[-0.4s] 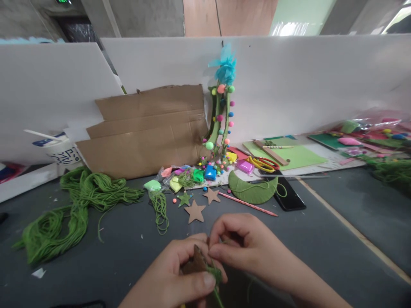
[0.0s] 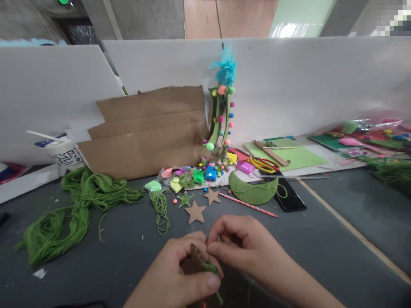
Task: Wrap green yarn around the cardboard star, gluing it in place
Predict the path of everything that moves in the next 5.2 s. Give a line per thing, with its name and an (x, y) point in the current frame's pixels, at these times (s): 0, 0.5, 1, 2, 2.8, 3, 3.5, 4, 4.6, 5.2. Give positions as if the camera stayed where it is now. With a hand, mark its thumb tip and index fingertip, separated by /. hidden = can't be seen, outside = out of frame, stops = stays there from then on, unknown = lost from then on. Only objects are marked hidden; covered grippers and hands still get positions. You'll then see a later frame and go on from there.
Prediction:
cardboard star partly wrapped in green yarn: (202, 266) (188, 240) (190, 240) (199, 249) (190, 235) (190, 232) (192, 240) (188, 235) (196, 253) (193, 249)
green yarn strand: (211, 265) (203, 233) (205, 238) (211, 245) (203, 232) (203, 233) (205, 241) (202, 233) (210, 250) (208, 244)
left hand: (222, 281)/(218, 281) (204, 238)/(201, 235) (208, 241)/(203, 240) (214, 251)/(212, 249) (203, 235)/(201, 236) (202, 233)/(202, 232) (207, 241)/(204, 236) (199, 233)/(199, 230) (209, 259)/(206, 259) (205, 251)/(203, 255)
right hand: (209, 249)/(212, 252) (213, 242)/(196, 234) (218, 250)/(213, 263) (211, 238)/(210, 238) (206, 230)/(206, 229) (200, 237)/(204, 233) (201, 246)/(206, 242) (213, 243)/(205, 254) (213, 239)/(212, 248) (202, 237)/(208, 240)

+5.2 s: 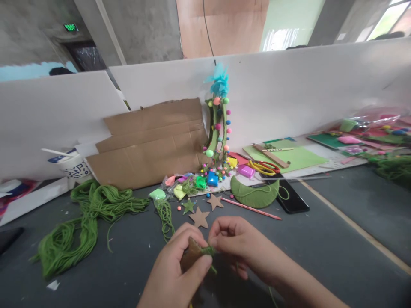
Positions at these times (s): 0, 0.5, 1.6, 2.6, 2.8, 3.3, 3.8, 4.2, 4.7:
cardboard star partly wrapped in green yarn: (198, 253) (190, 242) (198, 256) (196, 256) (198, 261) (199, 246) (190, 239) (198, 253) (200, 252)
green yarn strand: (212, 248) (205, 242) (212, 252) (209, 255) (209, 261) (214, 242) (204, 242) (210, 249) (226, 266)
left hand: (209, 255)/(208, 258) (203, 245)/(199, 243) (212, 260)/(208, 262) (204, 262)/(202, 270) (209, 272)/(206, 274) (207, 246)/(207, 249) (199, 237)/(200, 244) (206, 252)/(205, 270) (211, 255)/(210, 262)
right hand: (205, 241)/(212, 245) (213, 249)/(207, 262) (206, 246)/(210, 249) (216, 250)/(218, 263) (215, 252)/(216, 261) (208, 238)/(212, 243) (212, 247)/(207, 258) (214, 243)/(215, 253) (208, 244)/(212, 247)

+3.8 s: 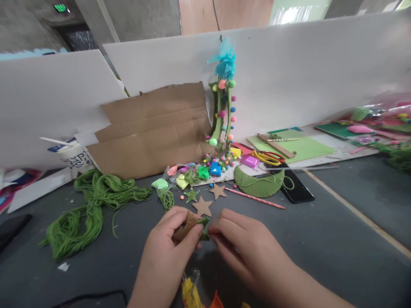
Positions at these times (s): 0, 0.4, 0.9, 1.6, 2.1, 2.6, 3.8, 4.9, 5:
cardboard star partly wrapped in green yarn: (194, 226) (202, 239) (204, 238) (196, 224) (196, 224) (199, 233) (198, 226) (207, 247) (210, 251)
green yarn strand: (208, 229) (214, 235) (231, 252) (209, 225) (208, 225) (211, 233) (212, 226) (218, 243) (221, 246)
left hand: (203, 224)/(203, 231) (210, 238)/(209, 255) (215, 241)/(214, 248) (203, 221)/(207, 220) (204, 225)/(206, 221) (205, 237)/(207, 249) (208, 226)/(205, 224) (218, 253)/(214, 253) (222, 257)/(214, 257)
right hand: (216, 233)/(211, 244) (218, 230)/(219, 239) (212, 231)/(216, 234) (215, 229)/(212, 241) (214, 240)/(212, 243) (219, 234)/(220, 247) (211, 229)/(213, 235) (225, 237)/(225, 246) (220, 242)/(223, 246)

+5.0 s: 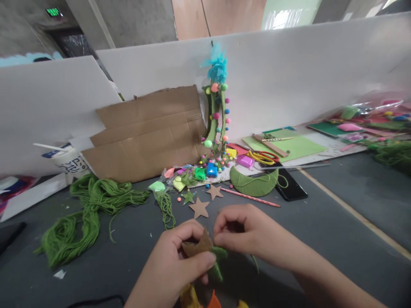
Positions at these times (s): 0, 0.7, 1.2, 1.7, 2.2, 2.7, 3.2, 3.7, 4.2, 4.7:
cardboard star partly wrapped in green yarn: (205, 251) (193, 233) (193, 233) (199, 248) (200, 232) (195, 231) (178, 265) (185, 265) (192, 271) (191, 270)
green yarn strand: (216, 246) (206, 230) (207, 231) (212, 244) (213, 227) (207, 228) (192, 257) (199, 264) (203, 264) (203, 262)
left hand: (216, 257)/(209, 257) (202, 228)/(197, 224) (198, 230)/(196, 239) (212, 256)/(204, 256) (211, 234)/(203, 232) (205, 229)/(204, 217) (186, 261)/(186, 251) (191, 264)/(192, 258) (202, 270)/(199, 269) (200, 267)/(200, 268)
right hand: (215, 242)/(218, 246) (213, 234)/(204, 243) (214, 234)/(212, 246) (217, 238)/(219, 248) (205, 228)/(209, 228) (206, 229)/(204, 242) (202, 268)/(189, 274) (208, 259)/(206, 265) (209, 262)/(203, 263) (204, 261)/(200, 252)

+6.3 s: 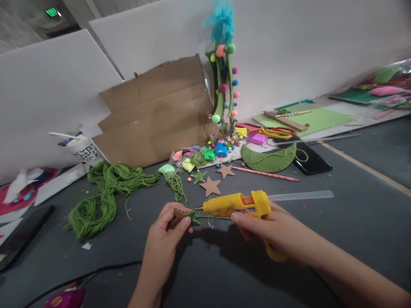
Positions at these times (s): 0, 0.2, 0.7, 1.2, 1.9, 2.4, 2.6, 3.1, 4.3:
cardboard star partly wrapped in green yarn: (185, 218) (185, 219) (184, 219) (184, 219) (185, 219) (171, 215) (176, 217) (204, 232) (205, 234)
green yarn strand: (213, 217) (213, 217) (213, 217) (214, 217) (207, 216) (207, 218) (213, 219) (216, 226) (214, 228)
yellow hot glue gun: (241, 206) (241, 206) (241, 206) (241, 206) (242, 208) (217, 277) (219, 284) (224, 284) (224, 284)
left hand: (189, 216)/(190, 216) (190, 218)/(191, 218) (190, 218)/(192, 217) (192, 218)/(193, 218) (192, 218)/(193, 219) (179, 210)/(177, 207) (183, 212)/(181, 210) (211, 230)/(207, 223) (212, 229)/(210, 223)
right hand: (230, 214)/(249, 238) (229, 215)/(251, 237) (229, 214)/(254, 238) (230, 215)/(253, 238) (230, 218)/(232, 229) (248, 281)/(226, 278) (242, 292)/(223, 276) (217, 233)/(205, 223) (220, 232)/(210, 230)

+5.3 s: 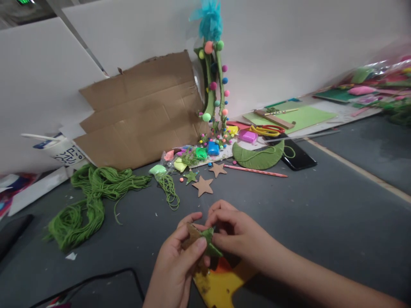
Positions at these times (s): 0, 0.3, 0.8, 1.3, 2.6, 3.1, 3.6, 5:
cardboard star partly wrapped in green yarn: (201, 239) (200, 238) (192, 233) (193, 233) (200, 247) (184, 232) (191, 243) (191, 235)
green yarn strand: (213, 233) (211, 230) (204, 229) (206, 232) (214, 238) (198, 231) (203, 231) (202, 229)
left hand: (210, 235)/(208, 225) (206, 233)/(203, 218) (199, 227)/(196, 222) (201, 231)/(198, 228) (212, 246)/(210, 248) (194, 228)/(191, 227) (198, 238)/(202, 245) (197, 230)/(195, 232)
right hand: (213, 239)/(208, 238) (212, 235)/(211, 235) (214, 236)/(204, 245) (210, 242)/(215, 257) (206, 232)/(208, 230) (206, 233)/(195, 241) (207, 240)/(210, 249) (207, 238)/(202, 249)

